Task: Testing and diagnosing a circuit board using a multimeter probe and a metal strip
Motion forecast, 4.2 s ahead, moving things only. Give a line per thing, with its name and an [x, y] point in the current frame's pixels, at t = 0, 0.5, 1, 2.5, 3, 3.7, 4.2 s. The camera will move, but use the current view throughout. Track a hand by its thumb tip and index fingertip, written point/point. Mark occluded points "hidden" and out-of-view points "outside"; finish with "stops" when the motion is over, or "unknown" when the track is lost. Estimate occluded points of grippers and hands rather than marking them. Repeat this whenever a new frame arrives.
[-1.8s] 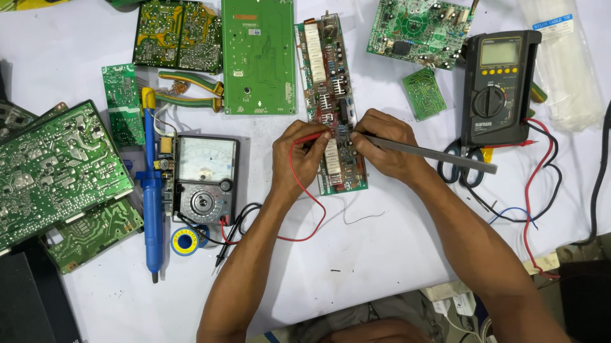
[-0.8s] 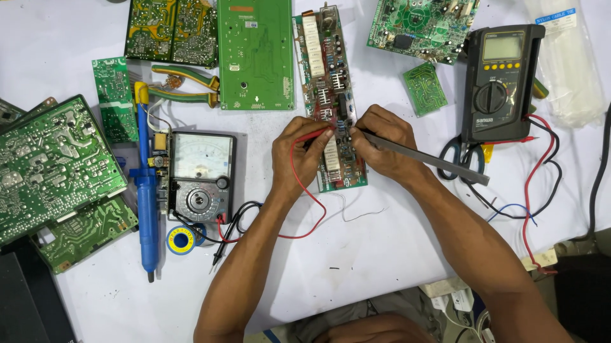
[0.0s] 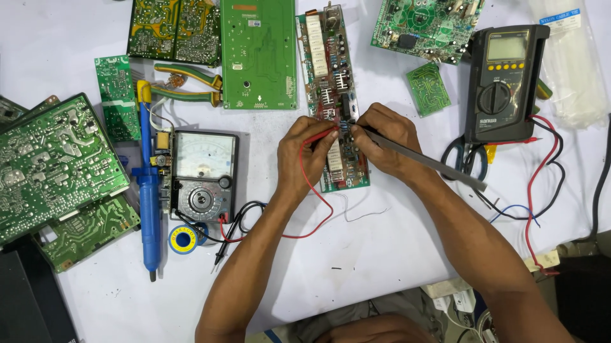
red multimeter probe: [320, 135] [319, 136] [320, 138] [325, 144] [324, 144] [306, 131] [299, 132]
long grey metal strip: [423, 159] [428, 155] [418, 170] [452, 132] [445, 145] [399, 173] [423, 162]
left hand: [337, 132]/[336, 122] [336, 131]/[337, 124] [337, 132]/[338, 123] [344, 144]/[343, 137] [341, 144]/[342, 136] [321, 126]/[322, 121] [316, 125]/[318, 120]
right hand: [354, 123]/[360, 133] [356, 123]/[361, 134] [352, 132]/[361, 139] [363, 141]/[373, 149] [365, 133]/[371, 140] [342, 132]/[352, 134] [358, 116]/[361, 118]

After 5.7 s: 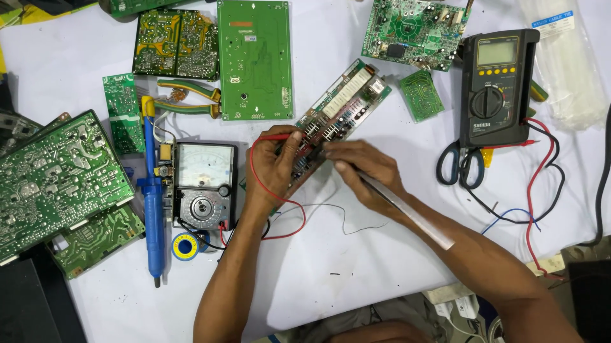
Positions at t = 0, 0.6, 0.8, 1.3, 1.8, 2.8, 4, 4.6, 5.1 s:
red multimeter probe: [278, 137] [275, 138] [279, 166] [294, 170] [296, 167] [309, 165] [302, 155] [323, 149] [344, 148]
long grey metal strip: [401, 205] [313, 187] [345, 177] [409, 165] [402, 170] [413, 162] [433, 154] [446, 144] [442, 138]
left hand: [298, 133]/[300, 131] [291, 131]/[292, 128] [294, 160]/[293, 154] [314, 166]/[309, 157] [312, 163]/[310, 155] [321, 155]/[319, 150] [319, 144]/[317, 136] [336, 143]/[335, 133] [356, 144]/[355, 136]
right hand: [334, 163]/[326, 157] [324, 146]/[327, 134] [327, 145]/[327, 126] [338, 161]/[335, 154] [336, 158]/[331, 153] [346, 147]/[338, 144] [368, 131]/[362, 124] [379, 130]/[372, 126] [374, 130]/[368, 123]

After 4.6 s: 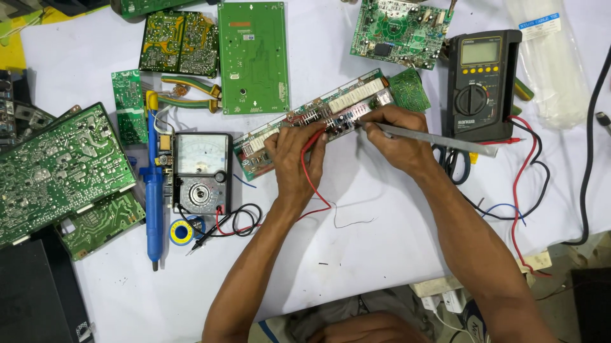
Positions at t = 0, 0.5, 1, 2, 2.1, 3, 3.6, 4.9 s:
long narrow circuit board: [315, 123] [316, 122] [316, 122] [356, 164] [356, 165] [344, 169] stops
red multimeter probe: [313, 140] [335, 141] [324, 133] [309, 153] [310, 140] [309, 134] [315, 135] [316, 139]
long grey metal strip: [432, 138] [429, 133] [423, 144] [414, 140] [410, 143] [414, 139] [418, 136] [412, 152]
left hand: [325, 135]/[325, 126] [346, 137]/[346, 130] [337, 127]/[335, 119] [333, 149]/[330, 144] [330, 137]/[325, 128] [322, 133]/[322, 130] [327, 134]/[325, 133] [330, 138]/[327, 137]
right hand: [369, 125]/[362, 120] [364, 124]/[359, 118] [363, 123]/[360, 115] [356, 123]/[350, 113] [351, 122]/[348, 116] [346, 132]/[342, 127] [347, 134]/[347, 132] [343, 138]/[343, 137]

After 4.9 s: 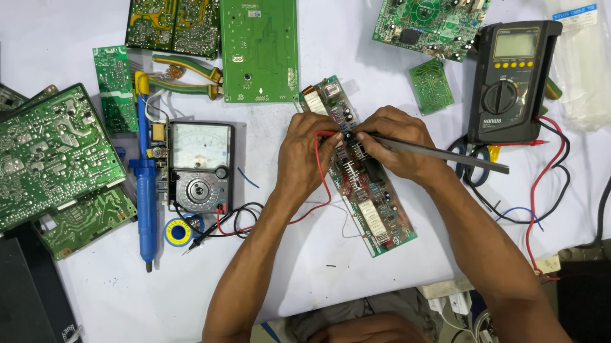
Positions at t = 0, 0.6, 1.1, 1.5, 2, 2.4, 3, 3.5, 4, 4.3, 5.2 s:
red multimeter probe: [327, 133] [328, 136] [327, 137] [328, 136] [319, 142] [321, 144] [323, 149] [316, 149] [320, 163] [318, 183] [313, 184]
long grey metal strip: [434, 153] [440, 149] [451, 129] [417, 154] [429, 158] [408, 177] [416, 182] [452, 158] [384, 263] [381, 262] [355, 259]
left hand: [343, 133]/[340, 131] [346, 139]/[344, 136] [346, 141]/[344, 135] [345, 140]/[342, 136] [335, 151]/[334, 146] [335, 152]/[333, 147] [337, 158]/[336, 155] [335, 164]/[335, 159] [335, 169]/[336, 161] [331, 182]/[333, 173] [327, 176]/[330, 167]
right hand: [358, 133]/[357, 132] [360, 134]/[362, 136] [364, 130]/[367, 136] [352, 137]/[360, 139] [342, 151]/[347, 153] [344, 154]/[349, 155] [348, 163]/[353, 165] [361, 149]/[363, 153] [343, 205]/[348, 189] [355, 201]/[354, 189] [346, 189]/[345, 180]

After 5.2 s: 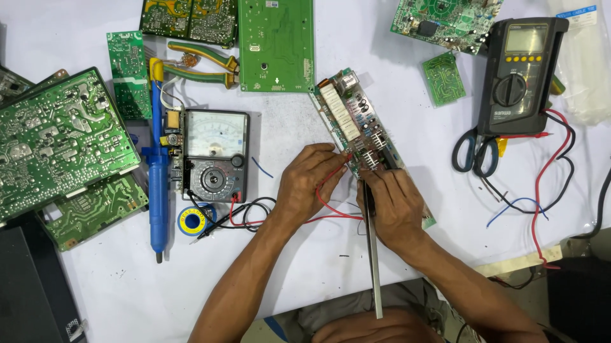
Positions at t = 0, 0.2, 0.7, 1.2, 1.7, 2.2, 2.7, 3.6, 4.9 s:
long narrow circuit board: [370, 155] [371, 155] [367, 155] [357, 150] [354, 150] [355, 148] [347, 145] stops
red multimeter probe: [331, 174] [332, 173] [324, 167] [328, 178] [326, 181] [327, 181] [312, 172] [332, 181] [333, 179]
long grey metal strip: [372, 248] [372, 246] [448, 211] [408, 250] [445, 217] [447, 217] [413, 242] [418, 234] [441, 224]
left hand: [345, 166]/[348, 158] [345, 165]/[349, 157] [340, 168]/[343, 158] [347, 181]/[347, 171] [341, 186]/[344, 178] [343, 186]/[345, 178] [333, 177]/[334, 170] [347, 179]/[350, 171] [348, 181]/[348, 173]
right hand: [362, 180]/[362, 171] [360, 178]/[360, 174] [373, 187]/[372, 177] [361, 190]/[364, 178] [369, 184]/[368, 176] [371, 184]/[369, 175] [365, 188]/[368, 174] [362, 178]/[367, 174] [371, 177]/[371, 178]

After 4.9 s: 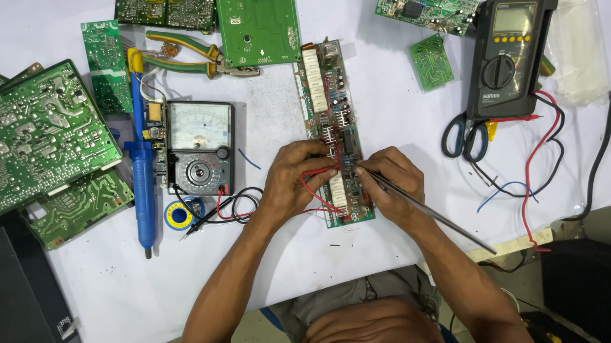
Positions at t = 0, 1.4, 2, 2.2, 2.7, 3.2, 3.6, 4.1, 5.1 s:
red multimeter probe: [321, 170] [327, 184] [325, 186] [326, 185] [328, 196] [328, 195] [330, 201] [323, 220] [333, 212]
long grey metal strip: [430, 212] [379, 255] [436, 235] [431, 238] [451, 217] [449, 222] [459, 250] [431, 272] [449, 219]
left hand: [336, 171]/[336, 163] [341, 184]/[342, 177] [339, 190]/[343, 182] [340, 190]/[343, 183] [344, 206]/[348, 198] [343, 203]/[347, 197] [347, 207]/[346, 200] [343, 218]/[345, 209] [347, 207]/[349, 198]
right hand: [359, 166]/[360, 167] [349, 186]/[352, 187] [358, 196]/[362, 190] [357, 194]/[361, 188] [363, 200]/[363, 198] [362, 200]/[360, 196] [375, 213]/[374, 207] [363, 219]/[365, 214] [367, 195]/[366, 189]

